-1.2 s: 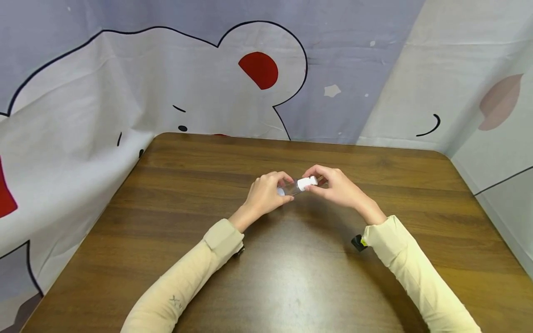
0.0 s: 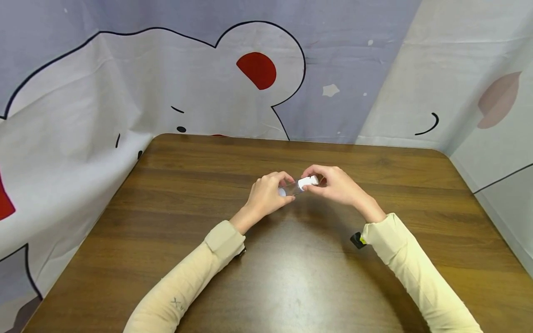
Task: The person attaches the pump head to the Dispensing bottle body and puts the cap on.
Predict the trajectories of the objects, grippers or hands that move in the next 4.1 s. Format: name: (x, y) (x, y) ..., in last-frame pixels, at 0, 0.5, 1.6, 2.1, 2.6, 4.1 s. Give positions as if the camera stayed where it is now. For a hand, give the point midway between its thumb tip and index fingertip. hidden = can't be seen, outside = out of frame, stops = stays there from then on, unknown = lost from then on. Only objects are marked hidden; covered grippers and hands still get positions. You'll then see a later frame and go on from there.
right hand: (303, 185) (303, 181) (302, 183) (301, 180) (303, 183) (321, 176)

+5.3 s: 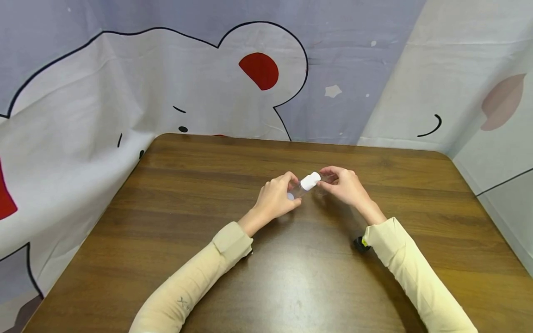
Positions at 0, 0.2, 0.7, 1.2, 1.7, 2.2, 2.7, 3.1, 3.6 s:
transparent plastic cap: (327, 180) (328, 177) (329, 164) (328, 162) (324, 164) (322, 168) (317, 171) stops
right hand: (318, 178) (318, 174) (327, 156) (330, 153) (325, 155) (320, 160) (314, 164) stops

